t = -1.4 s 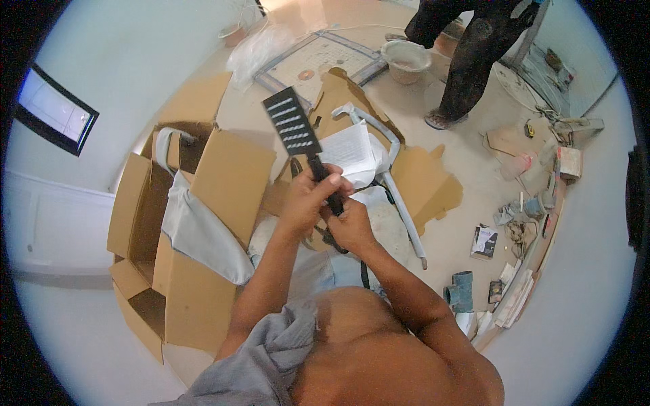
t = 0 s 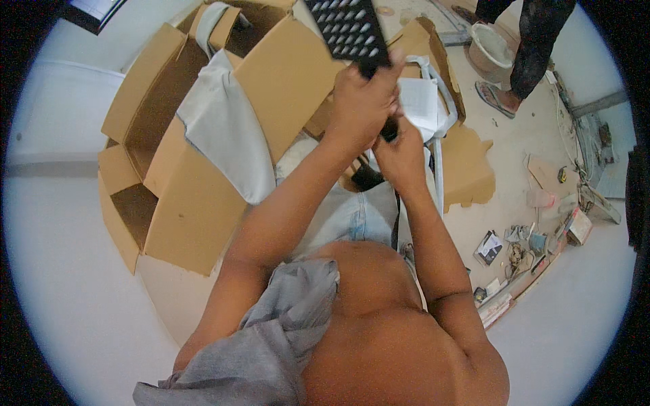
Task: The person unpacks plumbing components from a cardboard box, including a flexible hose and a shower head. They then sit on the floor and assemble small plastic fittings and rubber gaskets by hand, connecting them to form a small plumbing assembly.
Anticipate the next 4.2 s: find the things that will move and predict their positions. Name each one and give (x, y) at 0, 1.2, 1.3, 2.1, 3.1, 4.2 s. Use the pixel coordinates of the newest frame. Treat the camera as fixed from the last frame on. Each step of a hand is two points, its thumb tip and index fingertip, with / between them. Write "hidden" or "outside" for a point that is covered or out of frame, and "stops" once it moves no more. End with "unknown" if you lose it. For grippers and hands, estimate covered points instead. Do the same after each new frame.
black hand shower with flexible hose: (381, 101) (432, 206) (430, 204) (281, 208) (259, 249) (252, 243)
left hand: (401, 56)/(390, 87) (328, 123)/(336, 127) (324, 120)/(334, 123) (137, 154)/(163, 118) (144, 180)/(149, 182) (143, 177)/(148, 177)
right hand: (370, 126)/(375, 119) (587, 258)/(584, 251) (580, 261)/(577, 259) (448, 174)/(445, 182) (423, 114)/(420, 120) (379, 193)/(382, 187)

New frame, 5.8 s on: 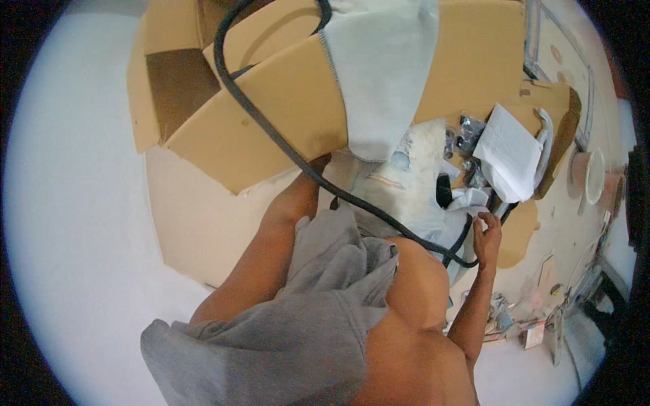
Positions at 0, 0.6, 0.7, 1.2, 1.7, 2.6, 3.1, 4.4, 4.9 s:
gray shirt: (295, 325) (295, 325) (295, 325) (295, 325) (295, 325) (295, 325) (295, 325) (295, 325) (245, 390)
small clear plastic bag: (343, 167) (343, 167) (343, 167) (330, 169) (342, 166) (301, 230) (304, 226) (325, 264) (284, 228)
left hand: (333, 149)/(326, 148) (327, 161)/(320, 159) (321, 168)/(315, 165) (309, 177)/(306, 169) (331, 153)/(329, 149) (274, 228)/(260, 221) (245, 234)/(231, 226) (262, 286)/(233, 263) (246, 250)/(231, 245)
right hand: (477, 218)/(481, 215) (470, 213)/(473, 208) (471, 206)/(475, 200) (474, 193)/(476, 187) (472, 218)/(475, 213) (324, 229)/(323, 209) (373, 233)/(375, 216) (410, 278)/(424, 262) outside

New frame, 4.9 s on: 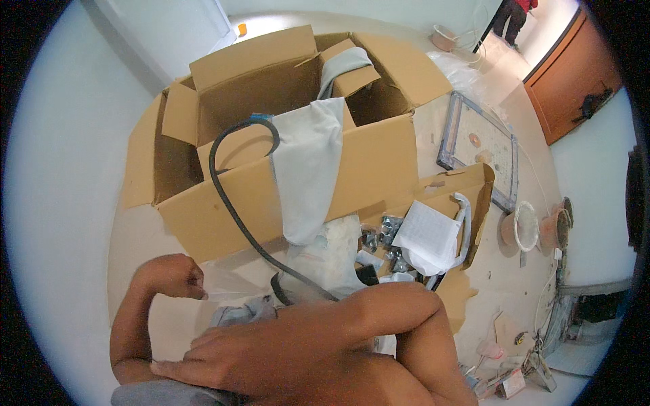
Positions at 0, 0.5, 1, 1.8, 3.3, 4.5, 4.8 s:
black hand shower with flexible hose: (264, 254) (264, 254) (264, 254) (264, 254) (283, 270) (258, 190) (258, 190)
gray shirt: (188, 394) (234, 59) (405, 74) (365, 116) stops
small clear plastic bag: (234, 284) (245, 293) (226, 293) (162, 146) hidden hidden hidden
long narrow white foam sleeve: hidden hidden hidden hidden (429, 290) (429, 290) (419, 298)
left hand: (202, 299)/(190, 294) (220, 298)/(220, 295) (206, 298)/(200, 293) (133, 153)/(133, 152) (216, 168)/(210, 155) (218, 185)/(220, 181) (293, 191)/(295, 187)
right hand: (208, 405)/(178, 379) outside outside (429, 237)/(430, 233) (453, 286)/(453, 284) (422, 301)/(421, 302) (401, 316)/(400, 320)

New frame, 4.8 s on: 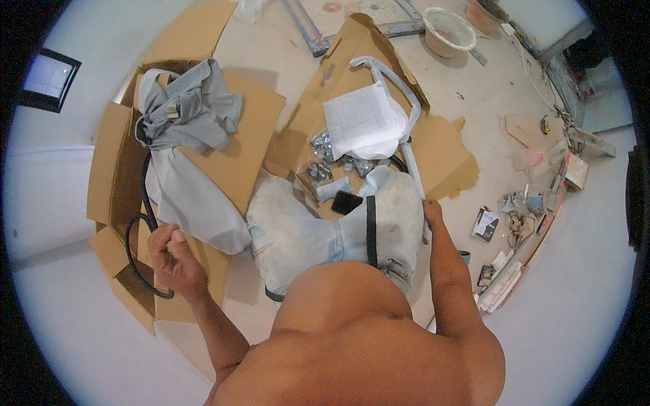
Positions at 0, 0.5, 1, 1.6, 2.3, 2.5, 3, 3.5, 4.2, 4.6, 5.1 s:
straight black pipe: (414, 178) (422, 174) (426, 111) (252, 113) (369, 184) (378, 180) (476, 134) (520, 148) (335, 184) (264, 208) (266, 211)
long narrow white foam sleeve: (413, 175) (421, 171) (422, 99) (274, 128) (319, 187) (297, 205) (283, 221) (234, 280) stops
left hand: (175, 235)/(172, 231) (265, 196)/(260, 189) (308, 105)/(308, 98) (233, 61)/(258, 81) (397, 195)/(366, 155) (359, 211)/(341, 177) (236, 304)/(229, 301) (283, 350)/(269, 346) (299, 262)/(287, 246) (277, 258)/(271, 258) (279, 252)/(274, 257)
right hand: (419, 200)/(423, 203) (428, 205)/(434, 215) (431, 236)/(439, 239) (363, 220)/(368, 215) (553, 81)/(514, 55) (543, 93)/(528, 100) (566, 122)/(563, 130) (550, 138)/(547, 141) (363, 161)/(347, 159) (363, 155)/(366, 140) (396, 101)/(396, 104)

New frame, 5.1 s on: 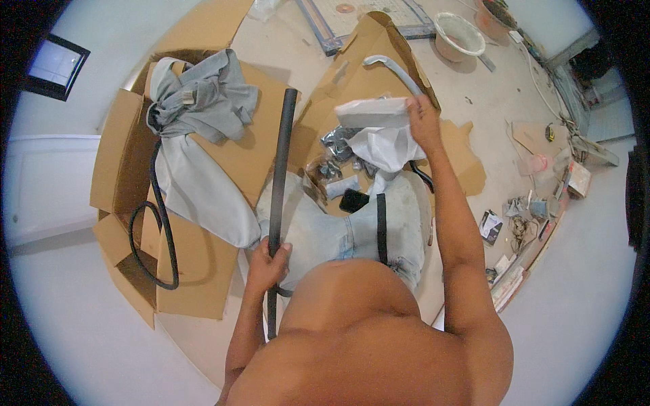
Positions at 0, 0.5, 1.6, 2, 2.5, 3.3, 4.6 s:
straight black pipe: (277, 203) (272, 198) (276, 199) (233, 154) (157, 161) (133, 171) (155, 162)
flat square white pouch: (374, 112) (336, 148) (350, 169) stops
large white foam bag: (386, 145) (386, 145) (411, 90) (354, 91) (354, 91) (364, 90) (359, 87)
black mixer faucet: (419, 173) (419, 173) (414, 138) (392, 132) (392, 132) (392, 132) (393, 122)
left hand: (287, 246)/(282, 252) (285, 239)/(279, 246) (285, 241)/(281, 246) (241, 204)/(232, 205) (188, 183)/(171, 187) (164, 193)/(147, 189) (169, 172)/(155, 158)
right hand: (409, 102)/(409, 104) (378, 148)/(373, 152) (442, 104)/(433, 105) (424, 129)/(419, 137) (393, 347)/(395, 348) (396, 130)/(397, 114) (394, 145)/(394, 139)

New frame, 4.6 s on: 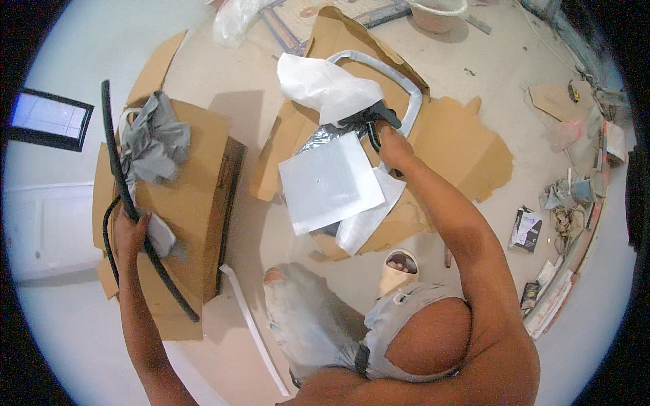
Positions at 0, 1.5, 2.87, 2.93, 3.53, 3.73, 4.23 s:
straight black pipe: (129, 206) (131, 195) (131, 193) stops
large white foam bag: (328, 88) (328, 88) (530, 192) (527, 198) (576, 146) (526, 119) (526, 119)
black mixer faucet: (372, 119) (463, 174) (466, 190) (466, 190) (466, 190) (466, 190) (466, 184)
left hand: (142, 214)/(130, 202) (144, 204)/(132, 193) (141, 201)/(129, 189) stops
right hand: (386, 147)/(386, 140) (466, 214)/(474, 205) (579, 183)/(575, 184) (579, 180)/(572, 186) (600, 182)/(590, 164) (507, 174)/(514, 166) (468, 179)/(480, 176)

